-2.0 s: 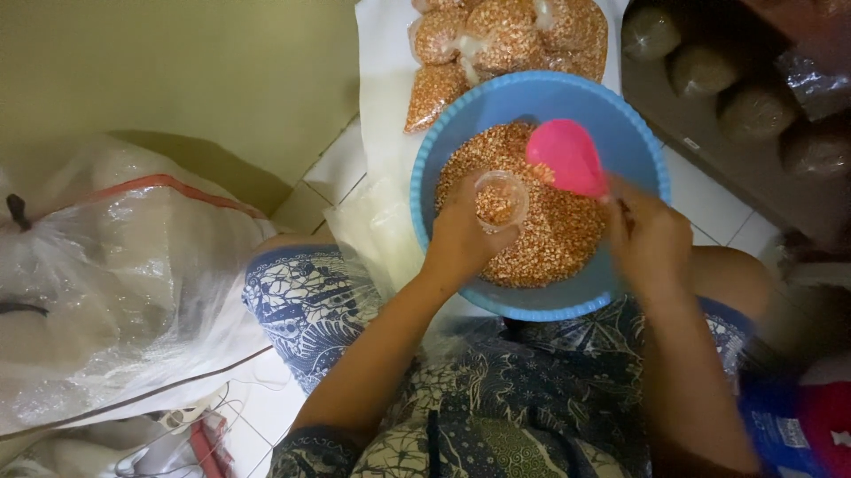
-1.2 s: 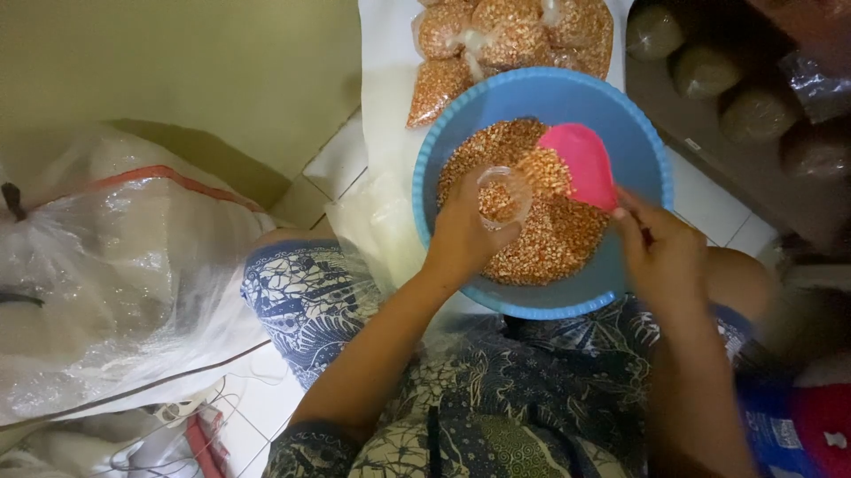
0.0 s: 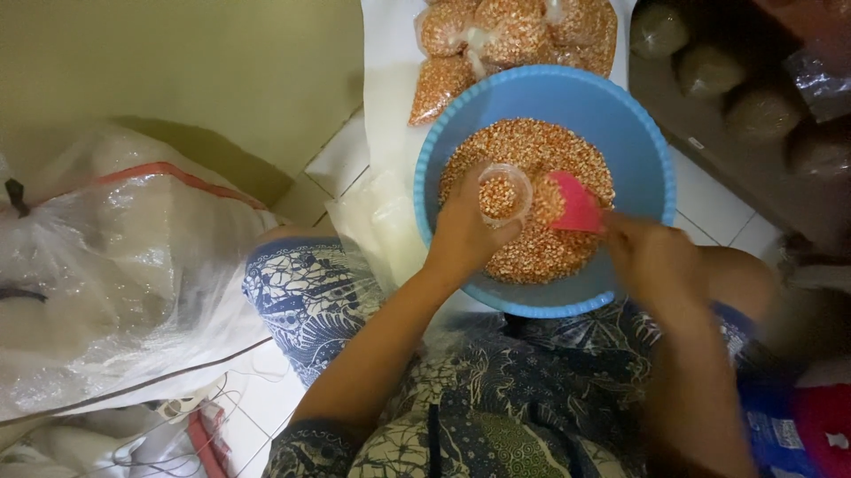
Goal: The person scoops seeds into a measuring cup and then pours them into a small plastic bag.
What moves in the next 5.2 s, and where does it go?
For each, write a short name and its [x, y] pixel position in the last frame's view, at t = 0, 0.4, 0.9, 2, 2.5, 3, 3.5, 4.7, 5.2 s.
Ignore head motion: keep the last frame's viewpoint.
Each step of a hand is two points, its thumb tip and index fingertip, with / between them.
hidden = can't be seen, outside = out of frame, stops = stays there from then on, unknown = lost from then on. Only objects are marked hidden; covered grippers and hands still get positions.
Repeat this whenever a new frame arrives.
pink plastic scoop: [570, 204] [576, 174] [578, 150] [545, 179] [610, 174] [583, 168] [562, 176] [564, 179] [557, 164]
left hand: [520, 221]/[488, 160] [521, 221]/[500, 165] [521, 229]/[490, 163] [524, 225]/[493, 163] [521, 224]/[490, 163] [521, 222]/[492, 162] [529, 214]/[501, 170] [530, 222]/[499, 161] [526, 224]/[487, 163]
right hand: [606, 226]/[595, 216] [622, 222]/[622, 193] [615, 209]/[615, 204] [581, 222]/[580, 200] [651, 231]/[641, 244] [627, 215]/[624, 187] [607, 229]/[605, 198] [608, 222]/[605, 203] [600, 218]/[591, 209]

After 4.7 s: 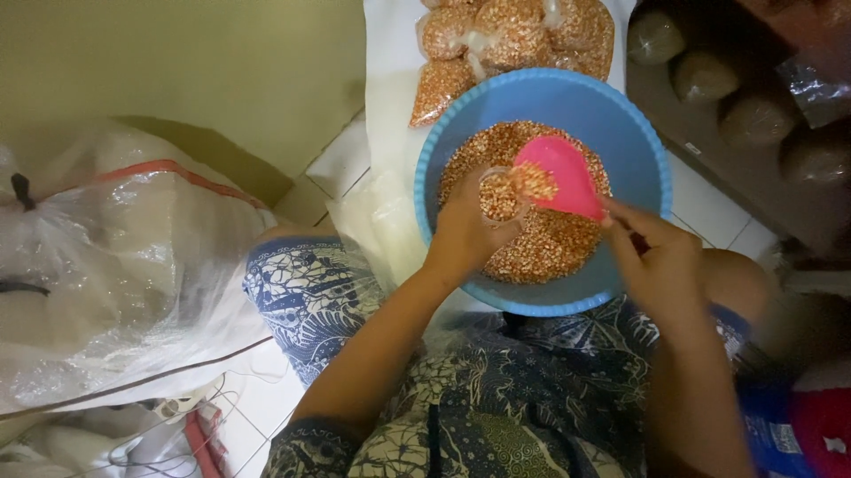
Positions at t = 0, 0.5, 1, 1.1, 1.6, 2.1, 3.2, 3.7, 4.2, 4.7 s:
pink plastic scoop: [560, 179] [553, 166] [569, 170] [581, 164] [553, 171] [538, 189] [540, 196] [536, 175] [549, 184] [529, 177]
left hand: [527, 221]/[497, 162] [523, 223]/[485, 164] [517, 222]/[490, 164] [514, 224]/[500, 167] [523, 217]/[487, 165] [520, 224]/[489, 163] [535, 229]/[477, 157] [540, 234]/[478, 152] stops
right hand: [602, 222]/[600, 203] [596, 219]/[587, 210] [611, 213]/[612, 188] [624, 211]/[621, 184] [602, 219]/[598, 191] [572, 214]/[560, 202] [579, 254]/[578, 219] [571, 229]/[565, 198] [590, 245]/[586, 209] [563, 229]/[565, 202]

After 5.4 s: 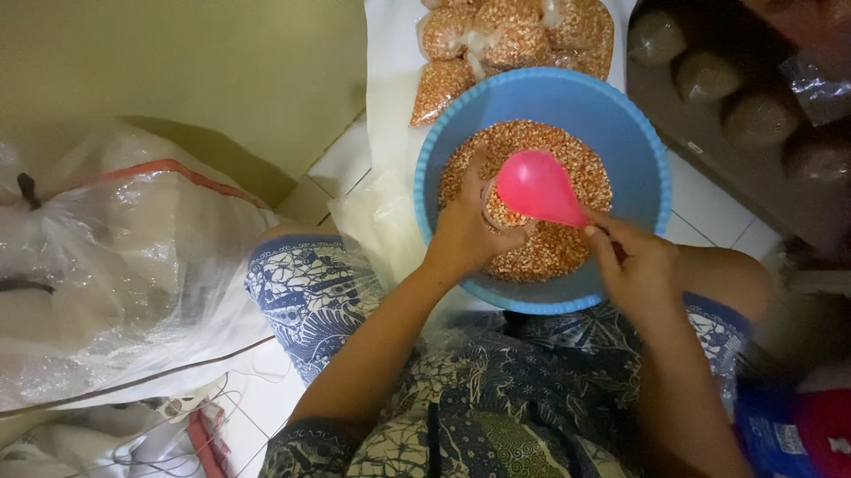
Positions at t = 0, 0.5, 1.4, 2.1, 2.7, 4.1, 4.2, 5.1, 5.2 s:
pink plastic scoop: [541, 190] [565, 170] [551, 176] [510, 199] [510, 195] [533, 186] stops
small clear plastic bag: hidden hidden hidden hidden [384, 244] [419, 217] [420, 215] [429, 208] [411, 195]
left hand: [537, 238]/[485, 157] [535, 233]/[479, 146] [505, 256]/[495, 198] [387, 217]/[374, 201] [357, 212]/[356, 208] [490, 267]/[464, 242] [476, 266]/[460, 244] [410, 241]/[423, 206] [406, 240]/[421, 199]
right hand: [581, 230]/[580, 209] [609, 228]/[608, 198] [591, 214]/[586, 192] [574, 210]/[576, 194] [564, 214]/[566, 197] [489, 247]/[500, 236] [486, 244]/[500, 234] [504, 227]/[500, 216] [492, 244]/[507, 194]

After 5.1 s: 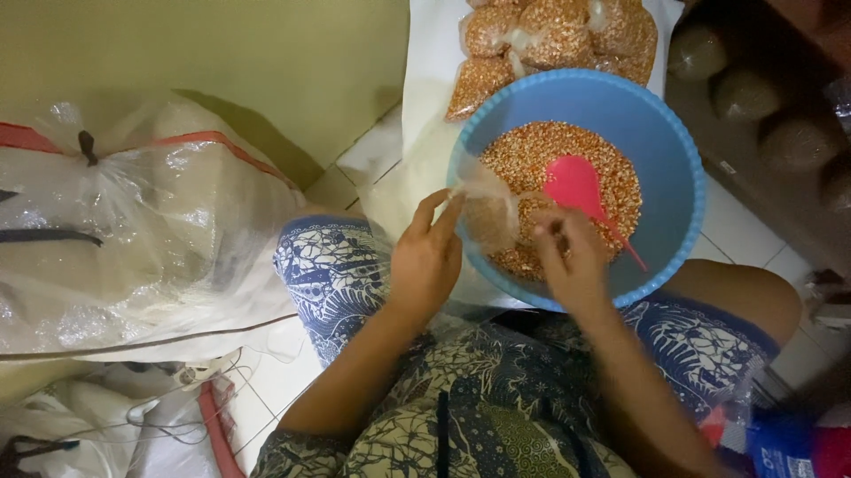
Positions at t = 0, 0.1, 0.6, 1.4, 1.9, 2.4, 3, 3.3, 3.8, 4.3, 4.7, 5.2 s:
small clear measuring cup: [533, 215] [533, 215] [578, 220] [593, 232] [588, 227] stops
small clear plastic bag: [465, 199] [449, 185] [484, 175] [506, 177] [505, 171] [503, 171] [498, 175] [498, 177] [506, 181] stops
left hand: [443, 230]/[460, 196] [440, 229]/[459, 189] [487, 218]/[507, 176] [538, 243]/[561, 194] [533, 243]/[556, 192] stops
right hand: [537, 224]/[534, 214] [522, 242]/[541, 194] [559, 253]/[592, 197] [571, 262]/[616, 212] [562, 255]/[614, 204] [564, 251]/[615, 209] [562, 249]/[613, 209] [559, 252]/[614, 207] [564, 249]/[617, 208] [565, 247]/[620, 204] [555, 249]/[618, 199] [562, 248]/[620, 197]

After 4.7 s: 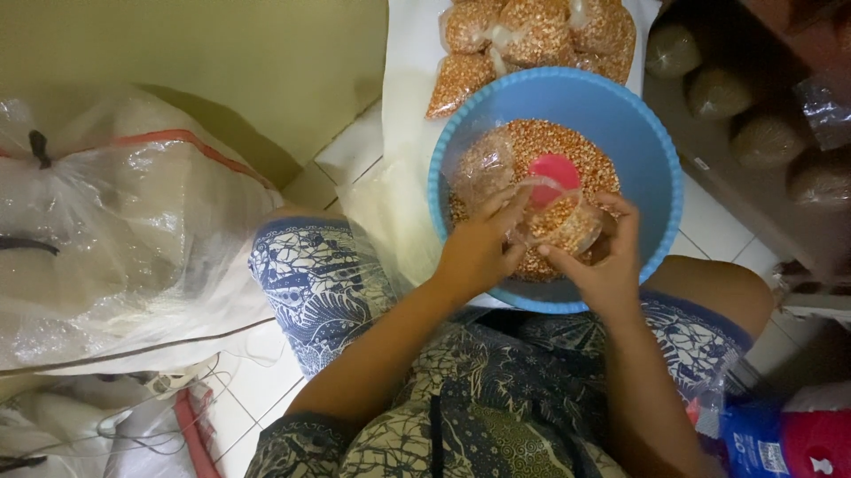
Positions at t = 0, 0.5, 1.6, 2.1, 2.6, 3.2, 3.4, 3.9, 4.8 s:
small clear measuring cup: [566, 224] [566, 224] [561, 224] [562, 224] [557, 225] [553, 224] [553, 223] [633, 215] [604, 209]
small clear plastic bag: [492, 177] [491, 177] [492, 176] [491, 174] [491, 175] [489, 174] [491, 174] [549, 170] [425, 188]
left hand: [518, 247]/[532, 190] [517, 246]/[534, 190] [516, 246]/[534, 189] [521, 247]/[537, 187] [515, 245]/[534, 190] [520, 249]/[542, 188] [521, 246]/[545, 187] [555, 185]/[550, 138] [410, 210]/[380, 134]
right hand: [539, 247]/[600, 196] [545, 246]/[602, 194] [535, 250]/[579, 197] [537, 251]/[575, 204] [537, 246]/[574, 206] [535, 242]/[568, 199] [534, 243]/[569, 200] [635, 236]/[673, 205] [594, 225]/[632, 183]

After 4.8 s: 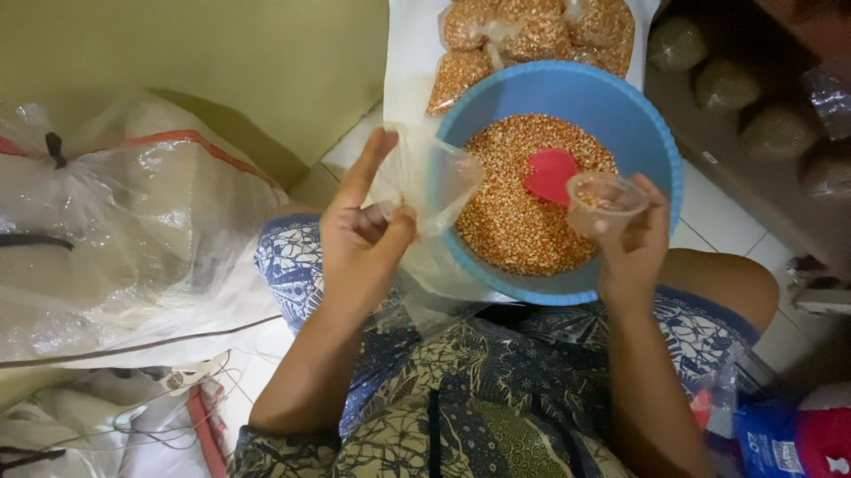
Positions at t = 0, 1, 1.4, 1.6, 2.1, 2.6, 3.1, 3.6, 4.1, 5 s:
pink plastic scoop: [555, 178] [561, 183] [548, 179] [576, 165] [572, 185] [550, 219] [594, 186] [534, 191] [598, 166] [553, 172]
small clear measuring cup: [605, 204] [524, 215] [525, 216] [526, 212] stops
small clear plastic bag: [425, 186] [423, 233] stops
left hand: [409, 207]/[378, 133] [527, 247]/[518, 180] [533, 250]/[520, 185] [531, 244]/[518, 185] [530, 239]/[508, 176] [529, 240]/[511, 176] [534, 231]/[510, 173] [534, 234]/[510, 178] [526, 239]/[507, 176] [533, 237]/[509, 181]
right hand: [595, 221]/[634, 178] [588, 232]/[584, 235] [577, 212]/[569, 204] [605, 206]/[607, 198] [613, 237]/[615, 203] [568, 232]/[566, 243] [635, 232]/[637, 215] [558, 220]/[550, 211] [644, 218]/[646, 192] [591, 217]/[579, 196]

